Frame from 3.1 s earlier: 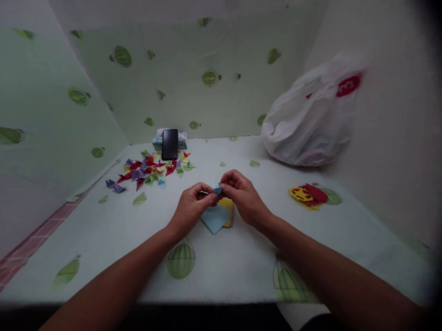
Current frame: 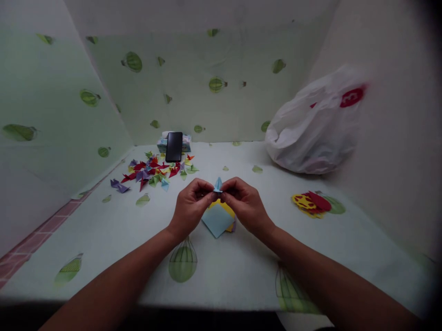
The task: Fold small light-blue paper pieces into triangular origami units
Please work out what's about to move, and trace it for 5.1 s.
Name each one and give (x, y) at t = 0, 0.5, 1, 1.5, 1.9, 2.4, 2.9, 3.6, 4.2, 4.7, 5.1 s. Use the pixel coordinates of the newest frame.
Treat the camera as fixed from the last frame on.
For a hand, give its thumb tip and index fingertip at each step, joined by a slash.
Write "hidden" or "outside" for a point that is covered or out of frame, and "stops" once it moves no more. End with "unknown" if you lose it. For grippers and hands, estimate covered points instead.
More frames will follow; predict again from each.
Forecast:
small folded light-blue paper: (218, 186) (218, 187) (218, 188) (218, 191) (219, 196) (220, 202) (224, 196) stops
left hand: (220, 194)/(213, 191) (215, 193)/(214, 191) (215, 195)/(215, 193) (215, 193)/(215, 192) (221, 197)/(213, 192) (223, 199)/(217, 193) (226, 200)/(221, 208) (224, 200)/(217, 207) (223, 197)/(217, 203) (220, 190)/(217, 199) (222, 195)/(214, 203)
right hand: (219, 194)/(222, 193) (220, 194)/(222, 192) (220, 195)/(221, 194) (221, 196)/(220, 194) (219, 190)/(221, 194) (221, 190)/(221, 199) (225, 185)/(228, 195) (222, 187)/(226, 199) (223, 188)/(224, 197) (222, 188)/(225, 201) (222, 189)/(224, 203)

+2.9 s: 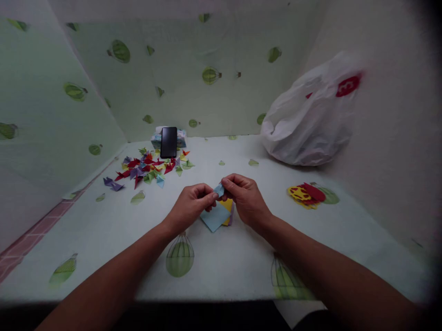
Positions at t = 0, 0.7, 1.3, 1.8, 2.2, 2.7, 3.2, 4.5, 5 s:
left hand: (221, 195)/(216, 202) (219, 194)/(213, 202) (218, 192)/(213, 198) (215, 184)/(213, 194) (217, 190)/(209, 198) (216, 189)/(209, 196) (216, 191)/(211, 185) (218, 191)/(215, 192) (216, 190)/(214, 193)
right hand: (220, 180)/(223, 189) (217, 181)/(222, 193) (218, 182)/(219, 192) (217, 183)/(220, 196) (217, 184)/(220, 198) (215, 184)/(219, 196) (220, 178)/(226, 193) (216, 182)/(221, 190) (212, 189)/(221, 192)

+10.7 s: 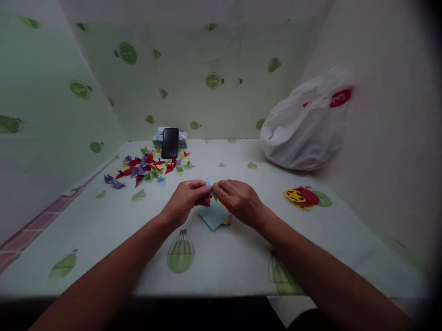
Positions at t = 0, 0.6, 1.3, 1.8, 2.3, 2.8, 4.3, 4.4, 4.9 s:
left hand: (216, 188)/(209, 195) (215, 189)/(209, 196) (220, 194)/(212, 199) (217, 188)/(214, 196) (217, 188)/(212, 196) (218, 189)/(215, 195) (222, 195)/(215, 203) stops

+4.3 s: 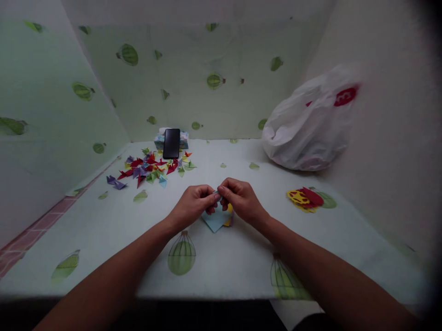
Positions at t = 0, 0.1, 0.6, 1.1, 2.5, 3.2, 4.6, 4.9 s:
small folded light-blue paper: (218, 194) (219, 194) (218, 193) (221, 191) (218, 183) (218, 185) stops
left hand: (223, 196)/(216, 205) (223, 196)/(215, 205) (223, 193)/(215, 201) (221, 192)/(214, 204) (220, 190)/(219, 194) (218, 190)/(217, 196) stops
right hand: (216, 187)/(221, 197) (218, 186)/(223, 198) (218, 184)/(222, 196) (220, 180)/(227, 196) (222, 185)/(224, 181) (220, 186)/(221, 193) stops

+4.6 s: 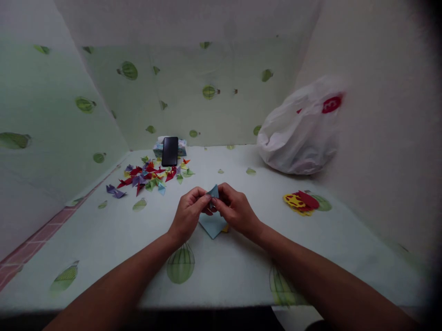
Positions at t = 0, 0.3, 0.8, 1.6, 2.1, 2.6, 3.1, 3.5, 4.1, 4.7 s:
left hand: (212, 195)/(210, 202) (215, 196)/(212, 202) (215, 194)/(211, 196) (219, 197)/(210, 200) (217, 197)/(208, 201) (214, 197)/(208, 200) (210, 192)/(209, 192) (213, 193)/(209, 194) (215, 194)/(211, 199) (215, 196)/(215, 199)
right hand: (213, 200)/(215, 201) (217, 192)/(218, 202) (215, 192)/(219, 199) (220, 194)/(220, 198) (220, 195)/(220, 199) (220, 197)/(219, 201) (223, 192)/(220, 198) (221, 192)/(219, 198) (219, 195)/(218, 198) (217, 195)/(215, 200)

